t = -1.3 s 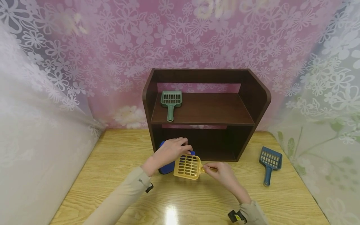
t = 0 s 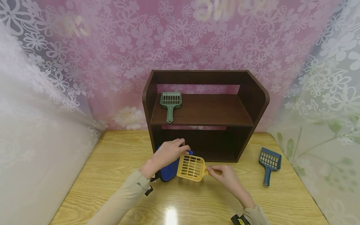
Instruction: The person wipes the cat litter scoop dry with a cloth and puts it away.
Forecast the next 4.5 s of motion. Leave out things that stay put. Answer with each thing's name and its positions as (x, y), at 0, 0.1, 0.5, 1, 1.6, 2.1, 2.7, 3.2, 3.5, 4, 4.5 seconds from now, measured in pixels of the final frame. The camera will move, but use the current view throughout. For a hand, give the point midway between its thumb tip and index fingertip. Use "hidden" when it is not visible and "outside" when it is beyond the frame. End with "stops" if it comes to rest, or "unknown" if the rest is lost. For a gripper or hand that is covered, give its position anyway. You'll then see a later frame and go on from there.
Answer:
yellow litter scoop: (195, 169) (196, 168) (201, 161) (205, 153) (205, 149) (208, 126) (200, 104) stops
blue cloth: (169, 168) (169, 169) (169, 168) (168, 171) (168, 174) stops
left hand: (193, 152) (192, 151) (186, 147) (183, 151) (183, 155) (183, 157) (184, 160) stops
right hand: (210, 169) (211, 168) (216, 165) (220, 161) (221, 158) (223, 138) (210, 114) (206, 108) (206, 107) (205, 109) (207, 110)

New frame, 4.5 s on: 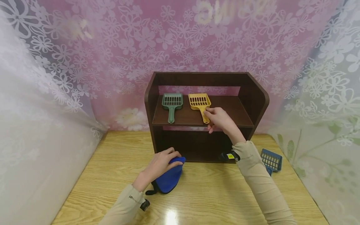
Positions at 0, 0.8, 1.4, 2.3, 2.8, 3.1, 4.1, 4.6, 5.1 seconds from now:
dark blue litter scoop: (271, 164) (271, 164) (271, 164) (271, 164) (271, 164) (269, 165) (265, 172) (251, 177) (235, 176)
right hand: (207, 111) (217, 108) (242, 132) (274, 159) (278, 170) (272, 169) (271, 180) (261, 185) (247, 184)

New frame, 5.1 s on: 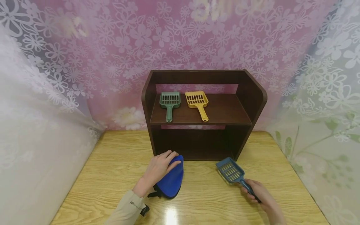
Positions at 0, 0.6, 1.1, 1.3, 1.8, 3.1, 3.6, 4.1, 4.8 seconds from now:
dark blue litter scoop: (234, 174) (214, 167) (202, 166) (200, 166) (198, 164) (197, 160) (199, 158) (201, 155) (197, 158)
blue cloth: (170, 179) (170, 175) (174, 165) (177, 166) (176, 152) (176, 164) (177, 145) (183, 142) (171, 158)
left hand: (183, 159) (183, 157) (192, 148) (198, 151) (204, 157) (193, 143) (204, 153) (200, 160) (187, 150)
right hand: (246, 182) (227, 175) (218, 173) (214, 171) (208, 168) (209, 166) (208, 165) (211, 162) (212, 166)

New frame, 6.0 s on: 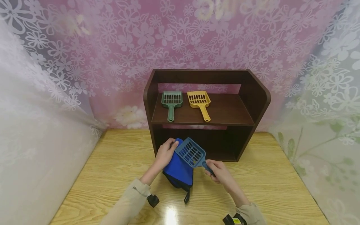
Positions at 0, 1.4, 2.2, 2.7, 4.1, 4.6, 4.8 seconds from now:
dark blue litter scoop: (194, 156) (201, 150) (198, 149) (195, 153) (197, 159) (197, 166) (197, 167)
blue cloth: (178, 167) (183, 163) (192, 166) (186, 167) (179, 166) (175, 165) (174, 166)
left hand: (182, 143) (182, 143) (186, 150) (179, 146) (184, 143) (188, 143) (191, 145)
right hand: (209, 166) (213, 162) (205, 160) (203, 164) (208, 170) (214, 174) (214, 175)

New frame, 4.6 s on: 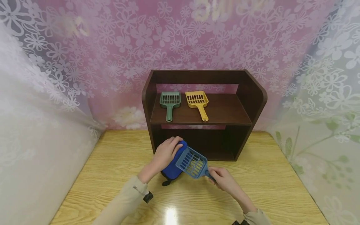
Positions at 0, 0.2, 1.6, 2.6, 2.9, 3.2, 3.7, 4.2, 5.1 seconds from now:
dark blue litter scoop: (195, 165) (195, 166) (185, 174) (190, 167) (189, 167) (188, 168) (188, 169) (188, 169) (197, 163)
blue cloth: (173, 164) (173, 165) (180, 151) (170, 165) (173, 161) (176, 149) (176, 149) (172, 164) (170, 165)
left hand: (187, 143) (189, 145) (206, 158) (195, 149) (202, 152) (205, 156) (203, 158) (198, 156) (184, 145)
right hand: (213, 173) (212, 174) (201, 173) (205, 168) (203, 168) (202, 168) (202, 169) (203, 170) (211, 166)

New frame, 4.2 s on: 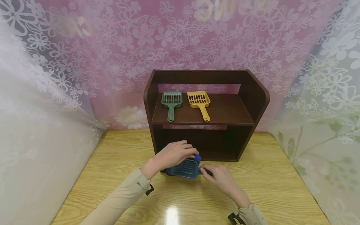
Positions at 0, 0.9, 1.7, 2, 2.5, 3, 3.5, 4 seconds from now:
dark blue litter scoop: (190, 169) (198, 163) (216, 154) (225, 148) (239, 120) (231, 101) (228, 100) (227, 102)
blue cloth: (174, 164) (172, 165) (173, 166) (173, 168) (172, 171) (170, 173) (169, 175) (167, 177)
left hand: (200, 156) (186, 145) (178, 145) (177, 147) (175, 150) (174, 151) (173, 152) (168, 154)
right hand: (204, 170) (213, 166) (233, 164) (243, 162) (251, 136) (239, 110) (235, 107) (234, 105)

